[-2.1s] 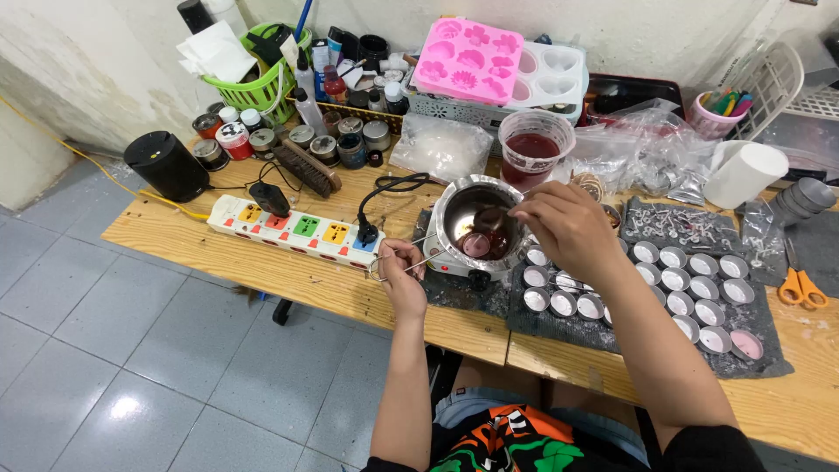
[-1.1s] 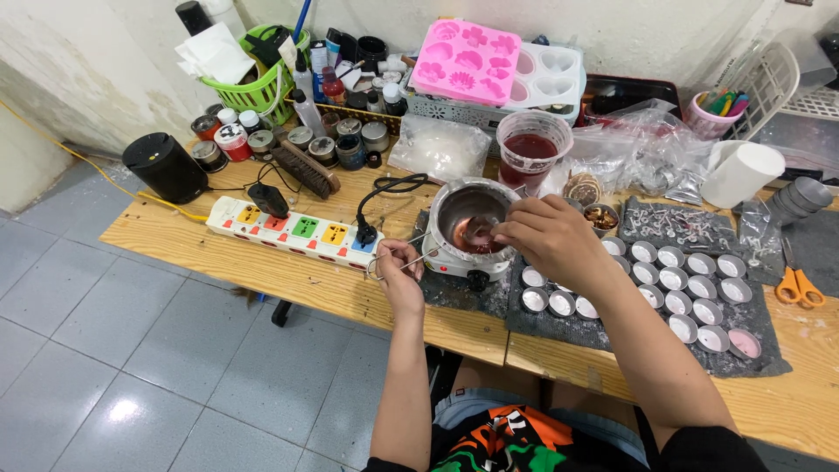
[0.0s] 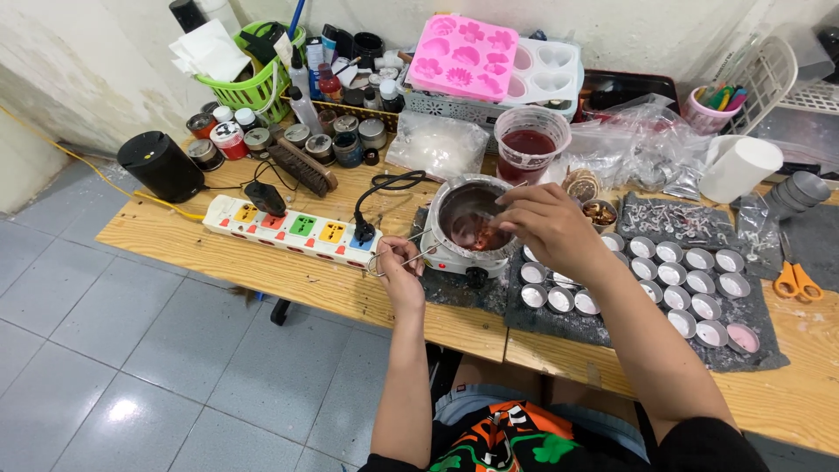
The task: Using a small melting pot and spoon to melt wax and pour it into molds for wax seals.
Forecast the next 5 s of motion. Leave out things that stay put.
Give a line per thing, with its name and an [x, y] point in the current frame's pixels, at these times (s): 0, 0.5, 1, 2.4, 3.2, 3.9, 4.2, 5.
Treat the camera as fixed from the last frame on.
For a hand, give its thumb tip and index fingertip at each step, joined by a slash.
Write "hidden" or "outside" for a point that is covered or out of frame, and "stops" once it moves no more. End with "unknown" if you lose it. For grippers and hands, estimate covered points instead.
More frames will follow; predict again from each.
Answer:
metal spoon: [490, 220] [499, 225] [507, 217] [485, 222] [506, 220] [500, 224] [503, 224] [488, 222]
right hand: [507, 229]/[500, 223] [516, 219]/[513, 216] [517, 216]/[521, 211] [494, 222]/[495, 216] [537, 240]/[534, 235] [514, 240]/[510, 230] [515, 224]/[518, 219] [507, 226]/[502, 216]

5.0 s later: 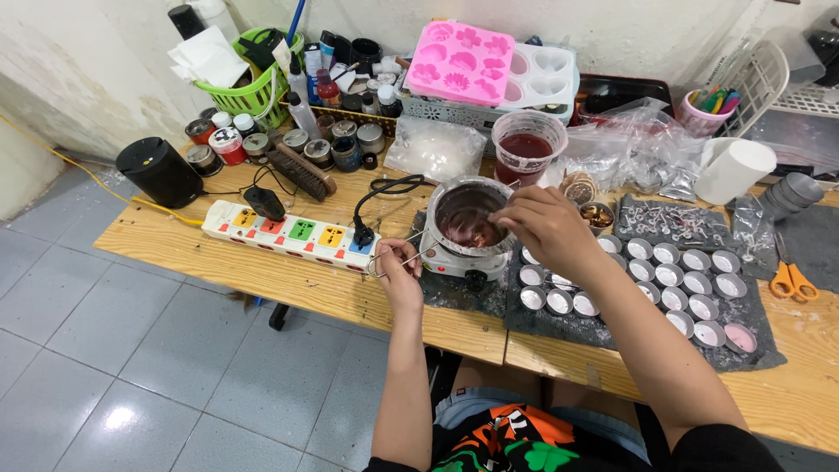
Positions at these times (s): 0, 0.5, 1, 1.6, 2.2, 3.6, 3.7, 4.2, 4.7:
metal spoon: [485, 223] [500, 222] [483, 225] [494, 225] [499, 233] [507, 222] [510, 219] [510, 210] [492, 219]
small aluminium wax cup: hidden hidden hidden hidden hidden [462, 227] [460, 226] [467, 231] [478, 226]
left hand: [384, 244]/[403, 247] [383, 245]/[403, 248] [385, 245]/[403, 247] [385, 245]/[404, 246] [383, 245]/[402, 248] [378, 210]/[392, 219] stops
right hand: [504, 227]/[499, 217] [513, 216]/[515, 216] [500, 247]/[492, 233] [504, 234]/[507, 225] [509, 232]/[510, 229] [519, 219]/[523, 217] [526, 210]/[525, 214] [549, 183]/[533, 190] [501, 233]/[502, 224]

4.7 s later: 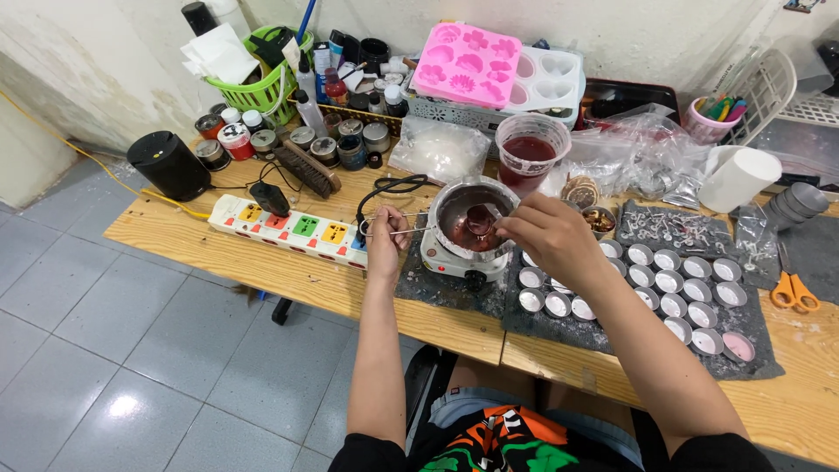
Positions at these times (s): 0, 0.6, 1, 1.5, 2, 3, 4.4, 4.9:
metal spoon: [493, 220] [510, 236] [516, 204] [512, 233] [506, 217] stops
metal tweezers: [573, 286] [573, 286] [573, 286] [573, 286] [573, 286] [566, 226] [492, 237] [493, 219]
right hand: [502, 234]/[503, 225] [531, 208]/[523, 218] [559, 188]/[548, 194] [537, 200]/[526, 213] [555, 208]/[560, 198] [591, 246]/[582, 231] [502, 240]/[508, 233] [519, 218]/[515, 217]

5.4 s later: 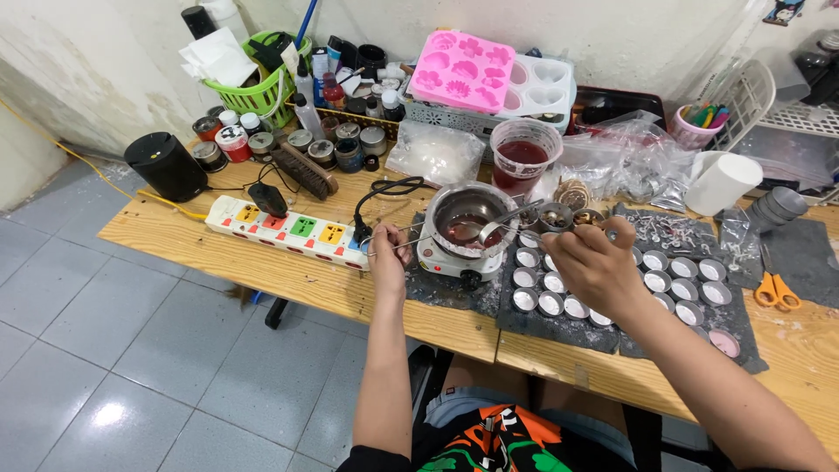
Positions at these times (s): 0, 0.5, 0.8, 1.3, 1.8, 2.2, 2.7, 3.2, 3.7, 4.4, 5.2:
metal tweezers: [527, 232] [543, 236] [545, 236] [552, 233] [612, 238] [772, 288] [776, 310] [779, 311] [600, 281] [623, 293] hidden
small aluminium wax cup: [492, 235] [500, 229] [500, 230] [506, 225] [561, 231] [724, 290] [728, 312] [722, 316] stops
left hand: [380, 226]/[395, 236] [378, 236]/[394, 243] [379, 239]/[394, 245] [379, 242]/[397, 248] [383, 244]/[396, 250] [393, 255]/[405, 264] [434, 276]/[439, 282] [418, 274]/[435, 281] [369, 246]/[387, 251] [376, 234]/[395, 244] [378, 233]/[397, 245]
right hand: [548, 247]/[548, 240] [558, 243]/[560, 240] [557, 246]/[560, 241] [564, 243]/[567, 239] [627, 250]/[627, 245] [780, 293]/[791, 298] [788, 316]/[800, 317] [781, 321]/[789, 317] [595, 288]/[593, 279] [515, 204]/[509, 204] [517, 216]/[518, 213]

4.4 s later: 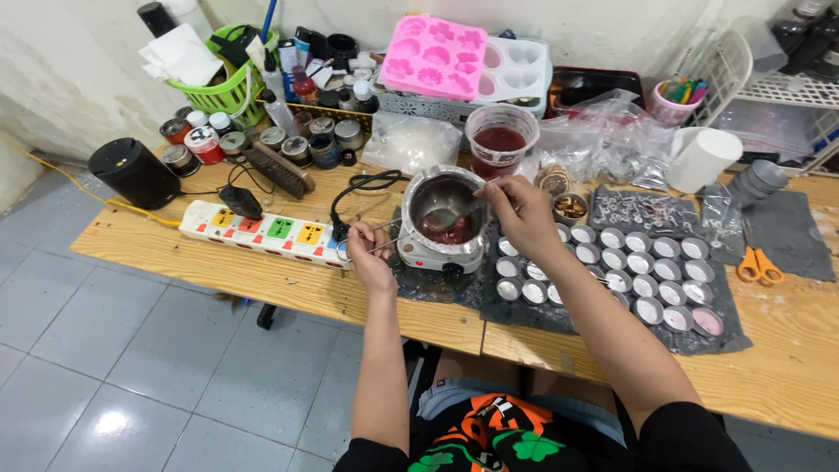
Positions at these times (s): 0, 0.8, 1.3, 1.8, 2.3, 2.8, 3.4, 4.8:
metal spoon: [464, 210] [473, 202] [464, 206] [468, 218] [481, 200] [474, 200] [466, 214] [461, 205]
right hand: [486, 192]/[481, 192] [486, 205]/[488, 202] [479, 214]/[482, 211] [485, 207]/[490, 209] [506, 183]/[505, 186] [490, 200]/[495, 193] [481, 214]/[486, 207] [478, 213]/[478, 206]

